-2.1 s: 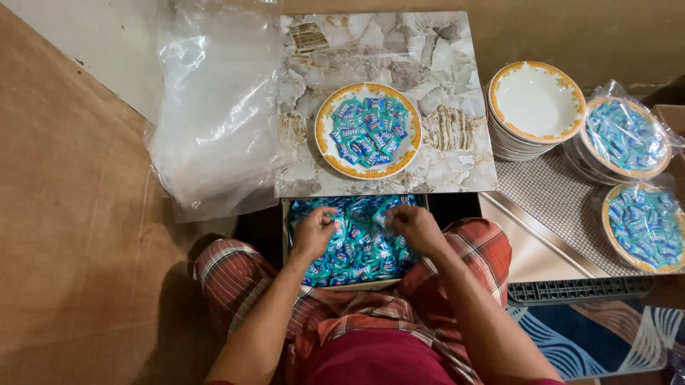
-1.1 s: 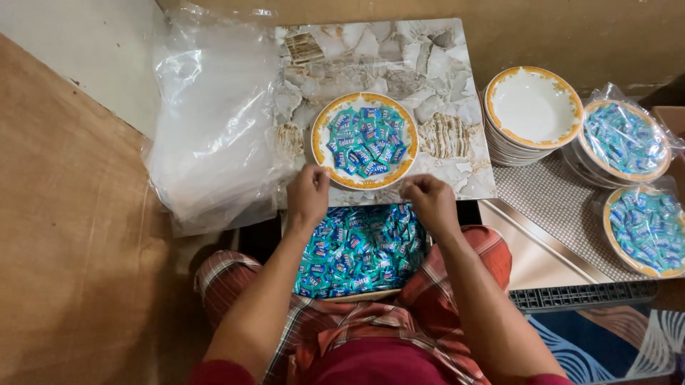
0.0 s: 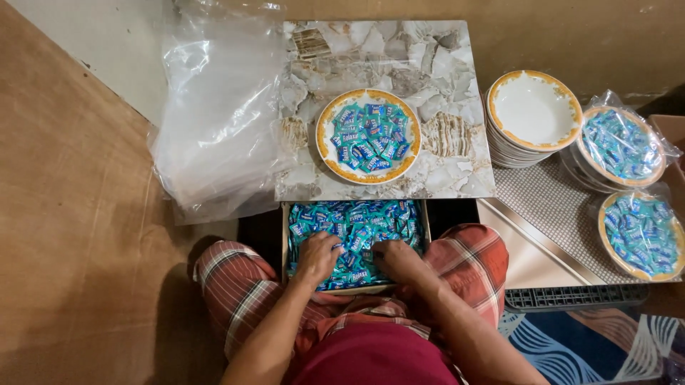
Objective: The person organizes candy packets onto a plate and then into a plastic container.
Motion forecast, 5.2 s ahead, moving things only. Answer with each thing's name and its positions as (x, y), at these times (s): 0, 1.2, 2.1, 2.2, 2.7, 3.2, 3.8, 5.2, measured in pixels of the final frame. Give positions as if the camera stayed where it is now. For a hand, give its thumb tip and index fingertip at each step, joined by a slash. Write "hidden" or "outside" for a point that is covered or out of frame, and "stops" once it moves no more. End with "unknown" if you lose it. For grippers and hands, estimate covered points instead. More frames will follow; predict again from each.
teal candy packet: (339, 248) (352, 166) (350, 161) (350, 161) (350, 161) hidden hidden hidden
teal candy packet: hidden hidden hidden (339, 229) (342, 195) (355, 155) hidden hidden
teal candy packet: hidden hidden hidden (378, 232) (386, 196) (397, 153) hidden hidden
left hand: (342, 249)/(340, 243) (359, 171)/(348, 163) (339, 241)/(337, 239) (337, 231)/(335, 231) (339, 200)/(338, 196) (353, 162)/(353, 152) (362, 164)/(360, 147) (369, 173)/(368, 165)
right hand: (375, 258)/(371, 253) (407, 155)/(408, 151) (379, 246)/(379, 247) (379, 238)/(379, 241) (393, 198)/(389, 199) (402, 159)/(397, 148) (375, 168)/(376, 149) (381, 166)/(385, 143)

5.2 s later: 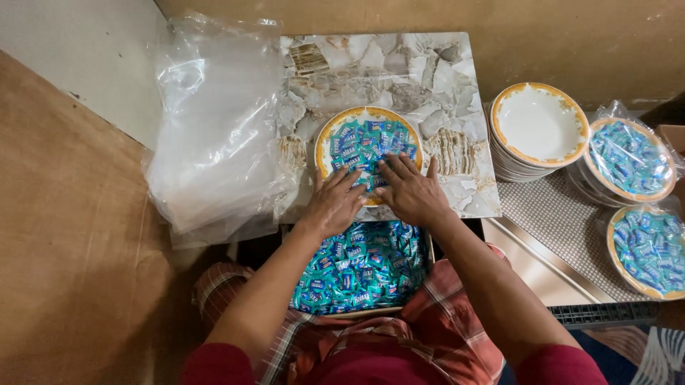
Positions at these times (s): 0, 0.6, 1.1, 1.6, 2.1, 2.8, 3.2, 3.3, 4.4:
teal candy packet: hidden hidden hidden (327, 239) (340, 210) hidden hidden hidden hidden
teal candy packet: hidden hidden hidden (382, 247) (389, 203) hidden hidden hidden hidden
left hand: (365, 196)/(364, 187) (359, 228)/(352, 218) (336, 276)/(339, 266) (327, 240)/(326, 224) (334, 216)/(336, 199) (339, 255)/(335, 247) (336, 273)/(336, 265) (335, 274)/(333, 263) (338, 189)/(339, 186)
right hand: (377, 190)/(380, 164) (392, 215)/(391, 210) (375, 277)/(369, 269) (386, 242)/(380, 239) (394, 210)/(390, 203) (385, 251)/(383, 245) (377, 273)/(374, 269) (375, 270)/(377, 271) (402, 187)/(407, 196)

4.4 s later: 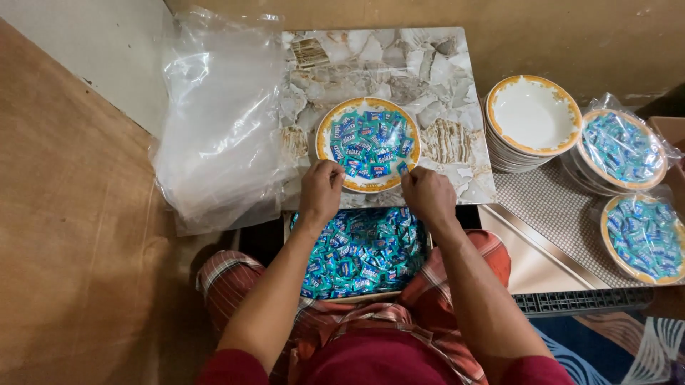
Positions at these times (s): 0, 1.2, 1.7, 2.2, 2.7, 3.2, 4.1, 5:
teal candy packet: hidden hidden (325, 219) (333, 174) hidden hidden hidden hidden
teal candy packet: hidden hidden (381, 232) (392, 175) hidden hidden hidden hidden
left hand: (342, 176)/(343, 173) (335, 249)/(334, 240) (328, 211)/(330, 211) (334, 175)/(331, 175) (344, 204)/(338, 209) (340, 259)/(343, 246) (344, 201)/(343, 197) (336, 248)/(328, 227)
right hand: (405, 174)/(409, 184) (371, 266)/(373, 257) (381, 229)/(377, 234) (399, 182)/(400, 179) (383, 226)/(383, 227) (377, 257)/(384, 257) (403, 205)/(399, 195) (384, 246)/(389, 231)

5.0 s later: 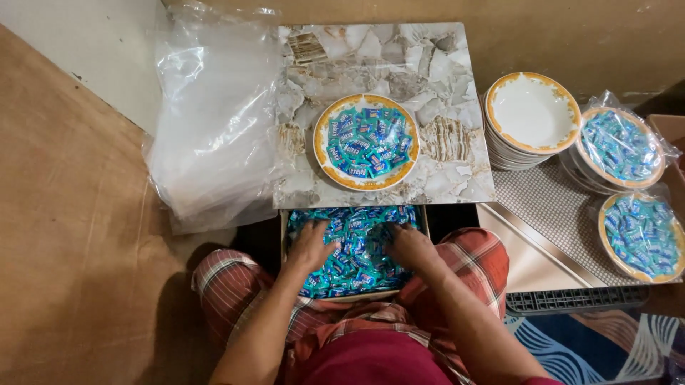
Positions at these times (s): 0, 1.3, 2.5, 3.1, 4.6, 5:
teal candy packet: hidden hidden (336, 235) (337, 213) hidden hidden
teal candy packet: hidden hidden (381, 237) (386, 210) hidden hidden
left hand: (335, 246)/(327, 224) (339, 181)/(339, 176) (339, 241)/(337, 232) (335, 216)/(342, 209) (337, 168)/(349, 143) (355, 182)/(362, 165)
right hand: (383, 245)/(389, 229) (401, 181)/(402, 180) (388, 240)/(383, 235) (396, 208)/(392, 200) (353, 196)/(357, 168) (374, 174)/(377, 155)

